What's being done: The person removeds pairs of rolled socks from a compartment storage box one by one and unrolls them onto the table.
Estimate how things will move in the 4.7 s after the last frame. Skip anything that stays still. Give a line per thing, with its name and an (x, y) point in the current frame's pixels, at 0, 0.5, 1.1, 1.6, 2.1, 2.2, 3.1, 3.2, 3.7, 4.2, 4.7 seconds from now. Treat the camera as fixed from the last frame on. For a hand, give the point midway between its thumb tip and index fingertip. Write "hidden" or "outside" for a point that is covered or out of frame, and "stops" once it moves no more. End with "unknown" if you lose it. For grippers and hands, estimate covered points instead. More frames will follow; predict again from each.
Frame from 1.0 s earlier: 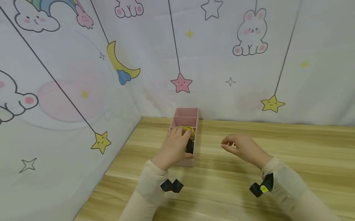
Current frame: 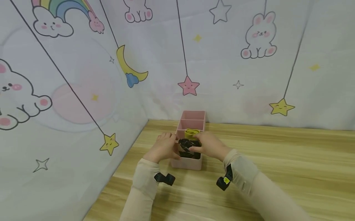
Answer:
brown argyle sock: (189, 148) (187, 147) (189, 143) (190, 141) (198, 139) (202, 139) (222, 159) (221, 162) (228, 166) (232, 167) (231, 168)
brown argyle sock: (189, 148) (187, 147) (189, 143) (190, 141) (198, 139) (202, 139) (222, 159) (221, 162) (228, 166) (232, 167) (231, 168)
left hand: (176, 148) (176, 150) (176, 150) (176, 150) (180, 147) (183, 146) (204, 153) (205, 155) (217, 169) (223, 171) (220, 167)
right hand: (187, 144) (185, 147) (187, 140) (189, 136) (198, 134) (201, 133) (223, 153) (223, 156) (227, 159) (231, 158) (227, 162)

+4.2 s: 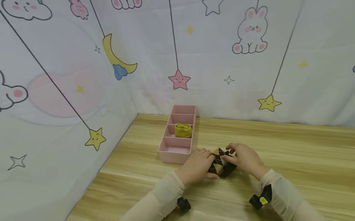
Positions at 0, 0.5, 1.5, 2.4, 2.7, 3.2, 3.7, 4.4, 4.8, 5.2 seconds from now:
brown argyle sock: (221, 162) (220, 164) (215, 165) (212, 168) stops
brown argyle sock: (221, 162) (220, 164) (215, 165) (212, 168) stops
left hand: (212, 166) (210, 162) (203, 161) (205, 175) (205, 181) (205, 184) (205, 184) (206, 181) (207, 184) (207, 184)
right hand: (220, 153) (216, 157) (211, 160) (210, 164) (210, 161) (210, 153) (210, 149) (212, 151) (208, 156) (208, 154)

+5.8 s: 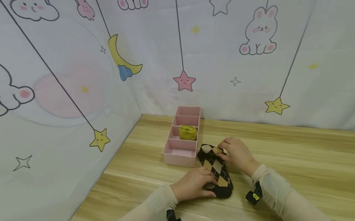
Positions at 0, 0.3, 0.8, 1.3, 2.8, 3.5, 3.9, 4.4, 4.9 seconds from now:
brown argyle sock: (216, 169) (216, 168) (216, 166) (216, 166) (215, 165) (215, 162) stops
brown argyle sock: (216, 169) (216, 168) (215, 166) (216, 166) (214, 165) (214, 162) stops
right hand: (215, 150) (216, 146) (218, 142) (215, 145) (215, 139) (214, 130) stops

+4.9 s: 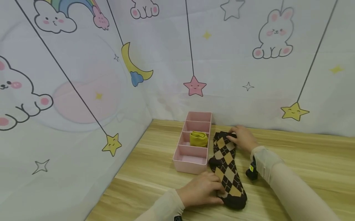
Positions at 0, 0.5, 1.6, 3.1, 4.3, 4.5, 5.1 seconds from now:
brown argyle sock: (226, 169) (227, 168) (246, 162) (254, 173) (259, 179) stops
brown argyle sock: (226, 169) (228, 168) (242, 168) stops
left hand: (220, 196) (220, 193) (240, 189) (252, 204) (238, 181) (230, 172) (206, 156)
right hand: (224, 135) (223, 134) (237, 128) (240, 138) (244, 133) (242, 131) (229, 129)

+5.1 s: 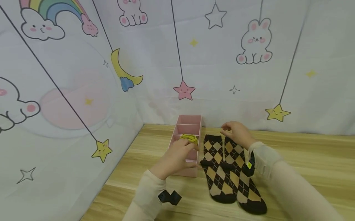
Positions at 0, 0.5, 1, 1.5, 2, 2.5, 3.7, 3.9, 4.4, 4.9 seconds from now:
yellow rolled socks: (190, 139) (190, 139) (190, 139) (189, 142) (189, 142) (189, 139) (201, 136) (206, 137) (217, 141) (230, 148)
left hand: (195, 157) (179, 155) (173, 156) (173, 155) (173, 156) (173, 156) (191, 150) (194, 151) (204, 155) (215, 161)
right hand: (217, 130) (204, 133) (189, 137) (186, 141) (186, 141) (186, 137) (198, 133) (202, 133) (215, 137) (227, 144)

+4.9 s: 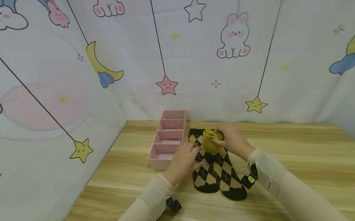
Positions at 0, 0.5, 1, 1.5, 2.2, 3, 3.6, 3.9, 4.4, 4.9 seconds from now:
yellow rolled socks: (212, 141) (220, 147) (231, 154) (239, 163) (246, 163) (248, 166) (246, 171) stops
left hand: (199, 155) (207, 157) (215, 161) (223, 164) (235, 169) (235, 170) (233, 169) (233, 169) (232, 168) (232, 166)
right hand: (210, 137) (218, 142) (228, 150) (236, 157) (245, 153) (247, 158) (244, 169) (243, 172) (241, 172) (241, 169)

